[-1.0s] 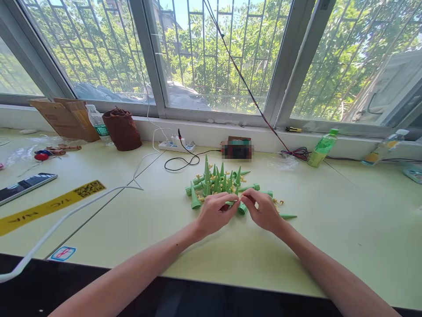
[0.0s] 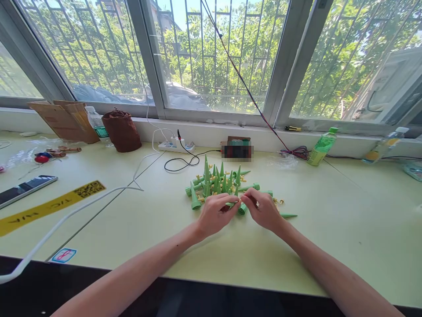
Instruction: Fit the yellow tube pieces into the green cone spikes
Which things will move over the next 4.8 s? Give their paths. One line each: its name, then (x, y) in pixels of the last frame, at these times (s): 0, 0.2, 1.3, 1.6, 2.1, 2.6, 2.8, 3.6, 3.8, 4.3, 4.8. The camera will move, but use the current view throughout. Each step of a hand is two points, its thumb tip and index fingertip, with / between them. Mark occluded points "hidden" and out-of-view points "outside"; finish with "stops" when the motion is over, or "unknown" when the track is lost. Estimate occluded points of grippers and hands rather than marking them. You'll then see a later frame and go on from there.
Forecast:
green cone spike: (230, 204) (230, 205) (232, 207) (233, 207) (235, 165) (239, 185) (239, 186) hidden hidden hidden hidden
green cone spike: (249, 188) (249, 188) (249, 188) (249, 188) (249, 188) (249, 188) (249, 188) (254, 183) (258, 177) (238, 184) (232, 192)
left hand: (239, 204)/(240, 204) (239, 204)/(240, 206) (241, 208)/(242, 208) (241, 206)/(243, 206) (246, 162)/(235, 178) (247, 183)/(242, 185) (244, 183)/(241, 186) (256, 169)/(247, 172) (247, 172)/(241, 183) (231, 193)/(234, 187) (236, 196)/(229, 203)
right hand: (243, 197)/(246, 204) (243, 196)/(249, 206) (253, 185)/(262, 199) (257, 181)/(265, 194) (259, 179)/(258, 182) (256, 187)/(249, 184) (257, 187)/(249, 182) (259, 183)/(253, 181) (262, 176)/(257, 174) (247, 194)/(242, 187) (257, 185)/(250, 184)

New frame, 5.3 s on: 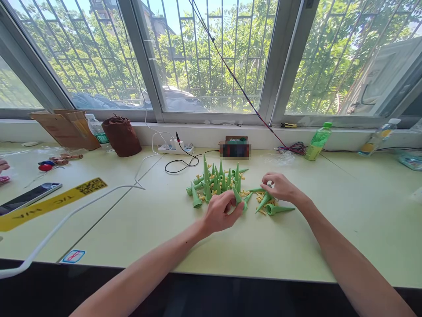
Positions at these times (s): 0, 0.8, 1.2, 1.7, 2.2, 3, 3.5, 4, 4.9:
green cone spike: (237, 197) (239, 200) (239, 200) (237, 197) (231, 192) (232, 190) (229, 185) (228, 186) (234, 193)
yellow tube piece: hidden hidden hidden hidden hidden (250, 186) (239, 188) (239, 186) (243, 190)
left hand: (241, 204)/(237, 208) (244, 207)/(235, 212) (244, 207)/(235, 212) (240, 203)/(236, 206) (236, 197)/(229, 203) (236, 196)/(228, 203) (231, 190)/(231, 192) (231, 191)/(233, 189) (232, 196)/(237, 189)
right hand: (262, 185)/(264, 188) (260, 191)/(260, 193) (258, 192)/(258, 194) (256, 189)/(255, 191) (255, 184)/(254, 187) (252, 184)/(251, 187) (245, 191)/(239, 192) (245, 190)/(238, 186) (246, 189)/(242, 191)

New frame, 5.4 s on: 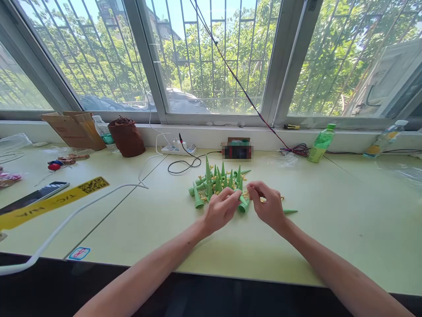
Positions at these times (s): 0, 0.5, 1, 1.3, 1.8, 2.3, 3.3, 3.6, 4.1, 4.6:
green cone spike: (240, 198) (236, 191) (235, 191) (237, 194) (239, 197) (235, 190) (242, 201) (248, 199) (245, 203) (244, 198)
yellow tube piece: (248, 189) (244, 190) (243, 193) (243, 194) (245, 195) (245, 196) (248, 195) (254, 194) (250, 195) (251, 198)
left hand: (237, 200)/(243, 196) (240, 198)/(235, 201) (238, 195)/(236, 198) (240, 199)/(241, 194) (241, 201)/(244, 196) (241, 195)/(236, 200) (243, 204)/(246, 197) (238, 200)/(240, 200) (244, 201)/(236, 210) (248, 209)/(244, 203)
right hand: (250, 189)/(248, 192) (248, 190)/(244, 190) (246, 192)/(241, 189) (247, 191)/(245, 197) (248, 189)/(254, 203) (244, 198)/(253, 206) (249, 189)/(262, 206) (257, 187)/(263, 206) (253, 192)/(258, 207) (254, 189)/(262, 210)

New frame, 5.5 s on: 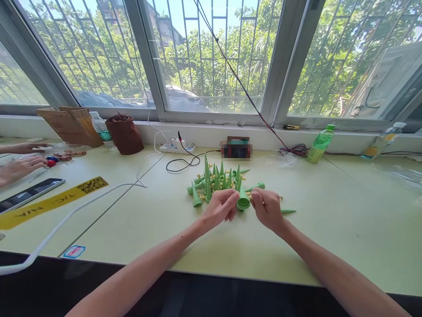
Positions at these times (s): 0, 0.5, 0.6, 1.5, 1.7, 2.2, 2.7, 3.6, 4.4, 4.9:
left hand: (239, 194)/(238, 207) (245, 206)/(246, 193) (245, 204)/(246, 196) (243, 197)/(233, 210) (249, 206)/(239, 207) (245, 198)/(241, 190) (239, 192)/(241, 211) (243, 202)/(250, 189) (248, 205)/(245, 199) (241, 196)/(240, 204)

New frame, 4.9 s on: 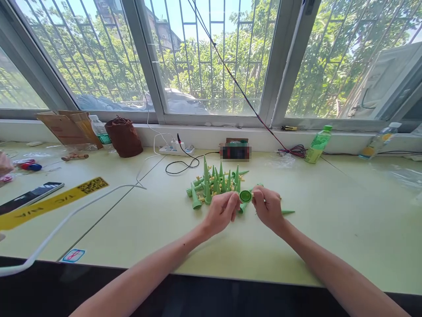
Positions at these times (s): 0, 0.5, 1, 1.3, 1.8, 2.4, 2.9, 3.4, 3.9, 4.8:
yellow tube piece: (253, 196) (246, 195) (249, 195) (254, 191) (248, 196) (252, 194) (248, 198) (248, 197) (249, 196) (243, 198)
left hand: (240, 197)/(239, 205) (238, 195)/(240, 206) (243, 203)/(250, 194) (239, 196)/(239, 201) (246, 200)/(239, 210) (245, 200)/(244, 212) (236, 189)/(246, 214) (248, 208)/(246, 203) (244, 200)/(243, 192) (243, 197)/(238, 204)
right hand: (255, 189)/(257, 206) (249, 193)/(255, 205) (251, 189)/(255, 206) (256, 186)/(260, 203) (250, 192)/(255, 206) (255, 188)/(258, 204) (249, 192)/(252, 206) (248, 189)/(259, 205) (251, 187)/(257, 205) (245, 195)/(251, 208)

